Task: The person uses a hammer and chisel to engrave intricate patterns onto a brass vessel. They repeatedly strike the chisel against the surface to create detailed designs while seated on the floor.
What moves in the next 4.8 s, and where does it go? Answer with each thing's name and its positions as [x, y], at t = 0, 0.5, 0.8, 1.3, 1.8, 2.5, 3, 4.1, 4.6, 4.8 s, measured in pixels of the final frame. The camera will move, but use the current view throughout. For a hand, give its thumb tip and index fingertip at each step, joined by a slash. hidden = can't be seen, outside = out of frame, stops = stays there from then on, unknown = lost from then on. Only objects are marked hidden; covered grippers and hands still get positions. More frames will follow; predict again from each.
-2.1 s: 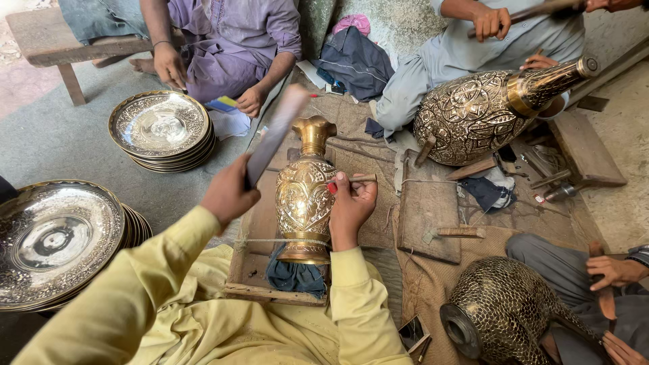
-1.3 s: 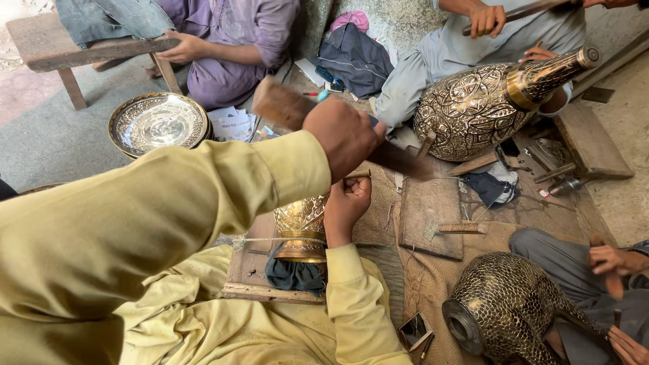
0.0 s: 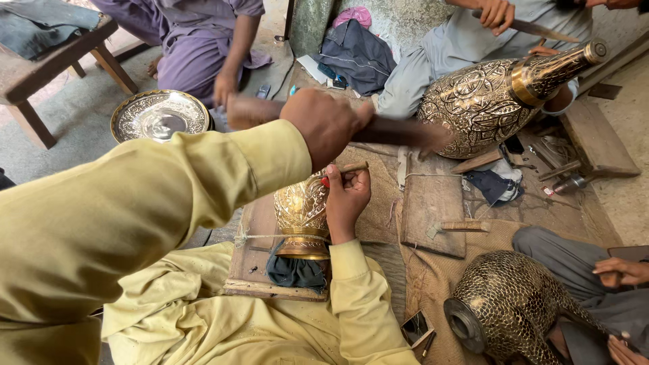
flat wooden mallet stick: [340, 125] [337, 126] [310, 121] [307, 120] [304, 124] [331, 110] [326, 111] [299, 118] [306, 105] [292, 110]
small metal chisel: [348, 169] [348, 169] [344, 169] [341, 170] [340, 169] [341, 166] [339, 166] [334, 164] stops
left hand: [347, 128]/[345, 120] [347, 129]/[343, 125] [341, 130]/[336, 127] [336, 126]/[333, 124] [332, 125]/[328, 124] [323, 119]/[323, 116] [312, 119]/[317, 114] [305, 123]/[299, 115] [287, 123]/[295, 111] [283, 120]/[295, 110]
right hand: [332, 168]/[341, 171] [332, 168]/[340, 172] [329, 167]/[337, 173] [328, 167]/[337, 172] [326, 166]/[336, 172] [323, 168]/[333, 173] [322, 169]/[331, 172] [317, 169]/[327, 169] stops

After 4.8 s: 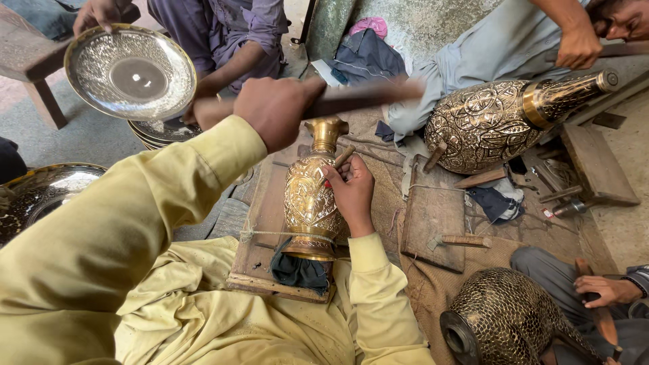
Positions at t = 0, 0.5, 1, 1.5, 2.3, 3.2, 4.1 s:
flat wooden mallet stick: [309, 102] [295, 116] [289, 126] [289, 134] [290, 133] [259, 166] [266, 163]
small metal chisel: [341, 160] [338, 160] [336, 162] [335, 165] [335, 164] [445, 212] [488, 268]
left hand: [300, 111]/[312, 103] [300, 119]/[309, 113] [292, 125]/[303, 117] [290, 126]/[304, 111] [289, 132]/[302, 112] [281, 171]/[271, 152] [284, 172]/[275, 156]
right hand: [325, 167]/[332, 164] [323, 168]/[331, 166] [322, 170]/[330, 168] [322, 170]/[330, 169] [322, 172]/[329, 172] [436, 226]/[435, 213] [496, 296]/[479, 288]

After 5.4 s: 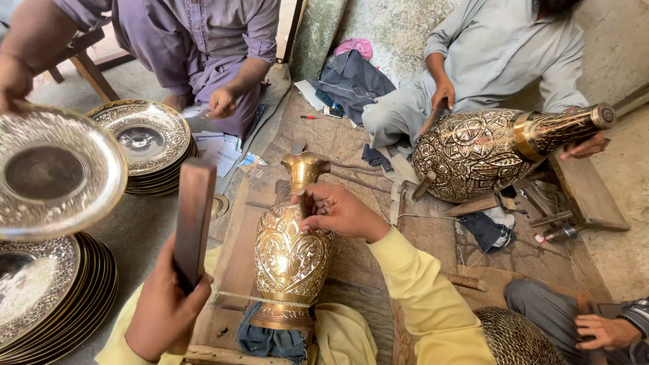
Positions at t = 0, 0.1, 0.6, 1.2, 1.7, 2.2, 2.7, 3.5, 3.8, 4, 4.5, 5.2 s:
flat wooden mallet stick: [190, 243] [200, 256] [187, 277] [191, 255] [191, 253] [185, 239] [194, 224] [190, 225] [190, 215] [190, 220] [211, 198] [250, 141]
small metal chisel: [303, 206] [299, 209] [290, 214] [289, 216] [292, 214] [296, 207] [300, 206] [306, 205] [307, 204] [309, 205] [313, 199] [320, 201]
left hand: [211, 279]/[186, 227] [204, 285]/[186, 231] [191, 284]/[207, 229] [197, 264]/[179, 219] [204, 256]/[182, 214] [199, 242]/[191, 192] [206, 236]/[202, 184] [196, 229]/[221, 184] [199, 219]/[221, 175] [205, 219]/[221, 172] [214, 202]/[228, 157] [228, 179]/[253, 137]
right hand: [303, 226]/[290, 204] [303, 229]/[290, 210] [300, 232]/[285, 214] [297, 235]/[291, 219] [300, 232]/[288, 213] [299, 229]/[299, 216] [300, 227]/[296, 214] [303, 223]/[298, 210] [303, 224]/[301, 210] [305, 222]/[301, 208] [309, 216]/[308, 203] [313, 216]/[316, 203]

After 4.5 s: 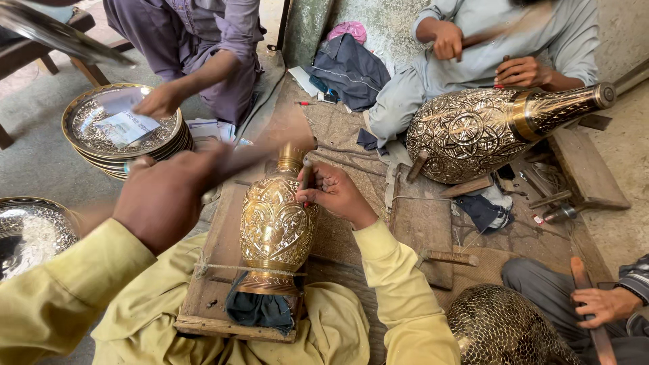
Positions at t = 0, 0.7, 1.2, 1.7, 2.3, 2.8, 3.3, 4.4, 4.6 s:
flat wooden mallet stick: [198, 174] [236, 116] [252, 113] [257, 118] [262, 127] [285, 117] [295, 107] [271, 117] [322, 105]
small metal chisel: [305, 177] [312, 180] [317, 180] [319, 182] [324, 180] [328, 181] [330, 182] [336, 187] [339, 189]
left hand: [201, 178]/[215, 132] [215, 155]/[239, 111] [223, 149]/[253, 110] [230, 145]/[257, 108] [247, 135]/[267, 108] [267, 125]/[282, 109] [276, 122]/[297, 97] [313, 133]/[312, 129] [323, 140]/[326, 102]
right hand: [301, 195]/[299, 182] [305, 194]/[308, 182] [309, 193]/[313, 181] [310, 197]/[315, 186] [312, 195]/[318, 183] [315, 195]/[321, 183] [318, 196]/[323, 185] [326, 195]/[333, 187] [327, 193]/[335, 184]

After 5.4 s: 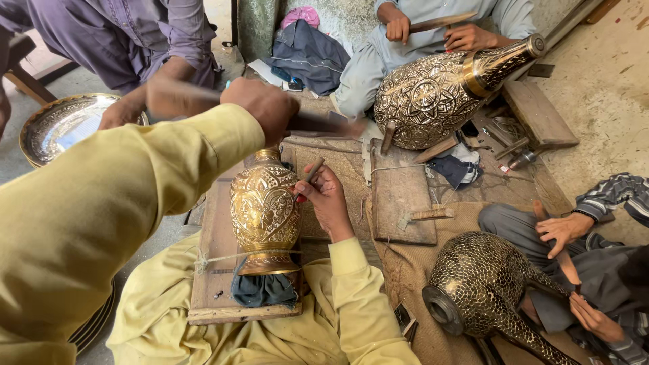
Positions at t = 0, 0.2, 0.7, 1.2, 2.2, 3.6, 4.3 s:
flat wooden mallet stick: [256, 112] [249, 115] [259, 112] [271, 110] [308, 111] [255, 165] [223, 187]
small metal chisel: [310, 174] [312, 175] [315, 177] [316, 180] [323, 184] [336, 188] [340, 185]
left hand: [274, 126]/[281, 122] [280, 127]/[283, 128] [288, 130]/[286, 130] [309, 118]/[310, 116] [345, 123]/[342, 124] [265, 189]/[259, 148] [243, 209]/[227, 185]
right hand: [300, 184]/[305, 172] [302, 183]/[307, 171] [304, 185]/[311, 174] [304, 186]/[312, 176] [311, 186]/[321, 181] [332, 184]/[334, 180] [332, 184]/[338, 176]

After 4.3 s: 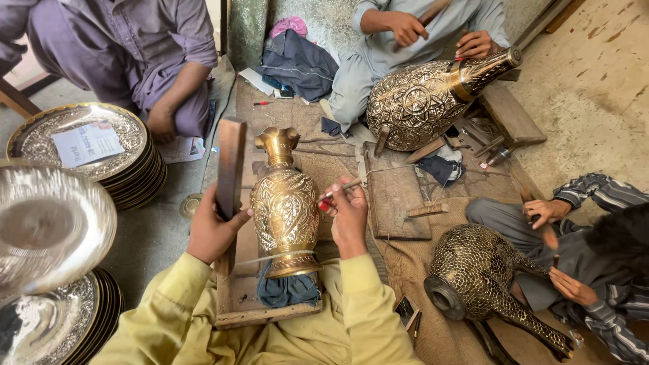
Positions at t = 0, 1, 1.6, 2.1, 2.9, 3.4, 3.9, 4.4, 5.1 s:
flat wooden mallet stick: [228, 193] [298, 134] [291, 131] [301, 133] [302, 137] [308, 139] [304, 139] [302, 145] [303, 144]
small metal chisel: [343, 189] [327, 187] stops
left hand: [250, 215]/[232, 191] [303, 136]/[306, 133] [308, 141]/[311, 139] [302, 136]/[311, 128] [303, 139]/[302, 137] [304, 142]/[304, 140] [302, 145]/[302, 139] [298, 150]/[304, 135] [298, 150]/[303, 141]
right hand: [335, 187]/[340, 179] [313, 189]/[326, 181] [314, 189]/[326, 182] [315, 190]/[326, 182] [313, 191]/[324, 184] [312, 191]/[323, 184] [312, 192]/[322, 185] stops

